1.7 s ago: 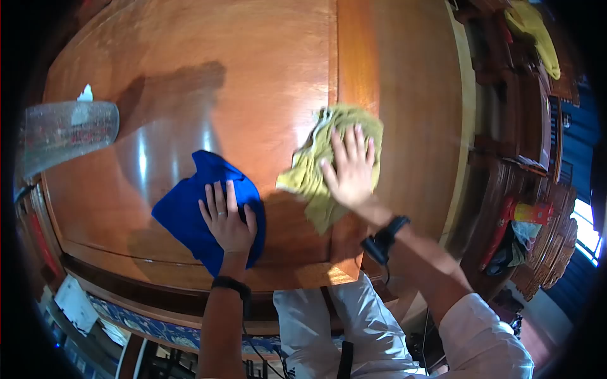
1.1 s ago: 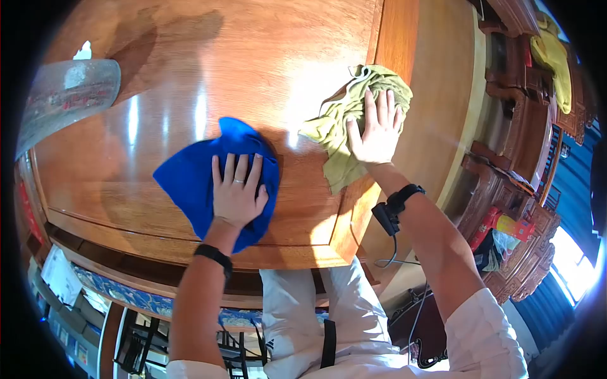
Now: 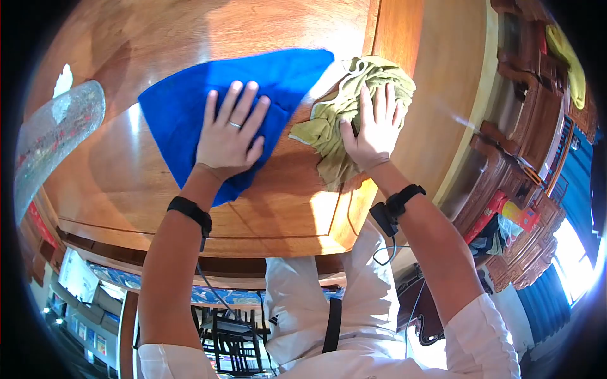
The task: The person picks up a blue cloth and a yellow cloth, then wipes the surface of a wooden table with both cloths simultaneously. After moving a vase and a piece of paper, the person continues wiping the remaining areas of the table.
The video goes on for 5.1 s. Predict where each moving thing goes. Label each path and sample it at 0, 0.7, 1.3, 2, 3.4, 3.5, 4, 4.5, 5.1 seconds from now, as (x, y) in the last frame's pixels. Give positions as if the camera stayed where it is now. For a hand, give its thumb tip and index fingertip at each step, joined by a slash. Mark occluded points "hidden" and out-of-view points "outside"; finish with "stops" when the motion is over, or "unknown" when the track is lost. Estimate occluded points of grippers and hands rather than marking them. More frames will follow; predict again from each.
blue cloth: (226, 114) (291, 206) (269, 226) (265, 224) (275, 190) (274, 188) (273, 190) (275, 187) (251, 136)
yellow-green cloth: (356, 117) (355, 111) (255, 138) (356, 3) outside outside outside outside outside
left hand: (261, 139)/(264, 101) (313, 205)/(300, 186) (253, 205)/(232, 219) (253, 207)/(232, 219) (253, 176)/(249, 203) (251, 173)/(248, 202) (252, 173)/(248, 203) (253, 174)/(248, 202) (247, 86)/(214, 106)
right hand: (343, 120)/(362, 86) (333, 136)/(328, 95) (259, 176)/(235, 153) outside outside outside outside outside outside

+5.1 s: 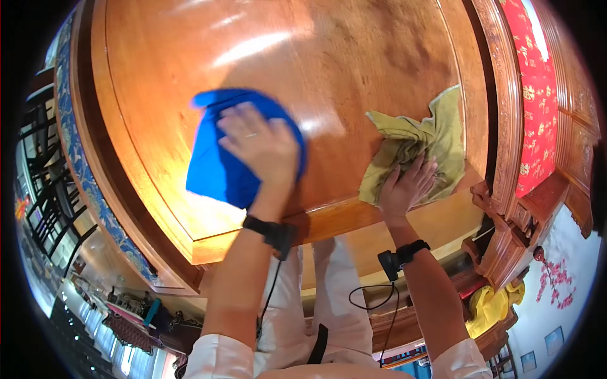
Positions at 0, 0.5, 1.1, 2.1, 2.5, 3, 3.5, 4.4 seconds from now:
blue cloth: (242, 149) (214, 143) (212, 178) stops
yellow-green cloth: (417, 152) (420, 157) (278, 110) (361, 116) (409, 99) (382, 135) (381, 99) (324, 132)
left hand: (281, 123)/(254, 105) (234, 140)/(216, 122) (217, 156)/(196, 144) stops
right hand: (395, 165)/(423, 152) (398, 164)/(425, 150) (297, 128)/(286, 97) (367, 156)/(367, 125) (387, 108)/(415, 89) (388, 156)/(400, 131) (348, 108)/(365, 81) (295, 162)/(307, 124)

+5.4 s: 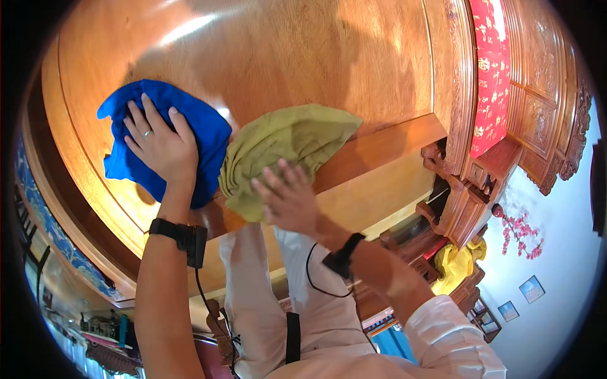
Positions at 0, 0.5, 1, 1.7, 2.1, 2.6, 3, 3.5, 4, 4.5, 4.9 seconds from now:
blue cloth: (165, 140) (185, 191) (134, 224) (143, 202) (143, 200) (169, 187) (275, 131) (361, 83) (367, 70) (364, 64) (362, 58)
yellow-green cloth: (282, 153) (372, 128) (289, 166) (255, 178) (322, 149) (400, 116) (423, 105) (435, 95) (435, 93) (439, 64) (431, 19)
left hand: (171, 108)/(144, 93) (212, 200)/(198, 176) (137, 234)/(118, 220) (158, 181)/(132, 170) (158, 181)/(131, 170) (193, 160)/(160, 143) (302, 124)/(288, 92) (385, 95)/(384, 61) (388, 80)/(389, 49) (386, 73)/(381, 44) (385, 72)/(379, 44)
right hand: (268, 206)/(260, 175) (354, 131)/(382, 117) (272, 205)/(272, 181) (235, 208)/(232, 191) (340, 158)/(345, 141) (403, 102)/(427, 106) (420, 94)/(443, 91) (430, 87)/(449, 78) (429, 88)/(444, 76) (426, 63)/(428, 43) (423, 28)/(426, 11)

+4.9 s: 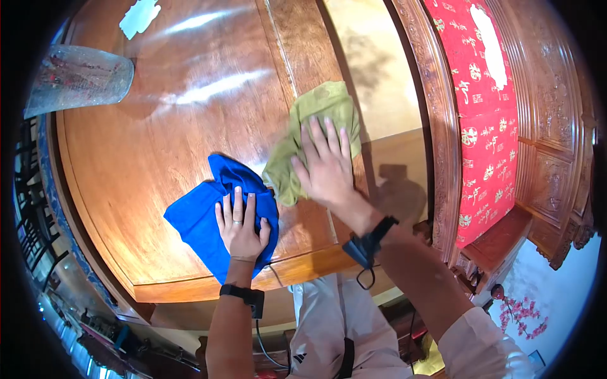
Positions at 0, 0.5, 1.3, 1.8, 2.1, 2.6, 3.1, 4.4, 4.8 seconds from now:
blue cloth: (225, 216) (222, 214) (248, 193) (243, 192) (243, 191) (243, 190) (239, 192) (237, 201) (236, 196)
yellow-green cloth: (313, 140) (300, 103) (294, 64) (280, 49) (273, 24) (290, 97) (316, 146) (281, 65) (300, 111)
left hand: (260, 218)/(250, 193) (249, 213)/(232, 190) (258, 176)/(227, 174) (257, 177)/(226, 175) unknown
right hand: (296, 161)/(306, 131) (279, 104)/(288, 75) (285, 110)/(289, 80) (262, 41)/(264, 15) (262, 66)/(272, 36) (292, 92)/(293, 85) (318, 177)/(318, 170) (277, 61)/(273, 60) (298, 93)/(292, 92)

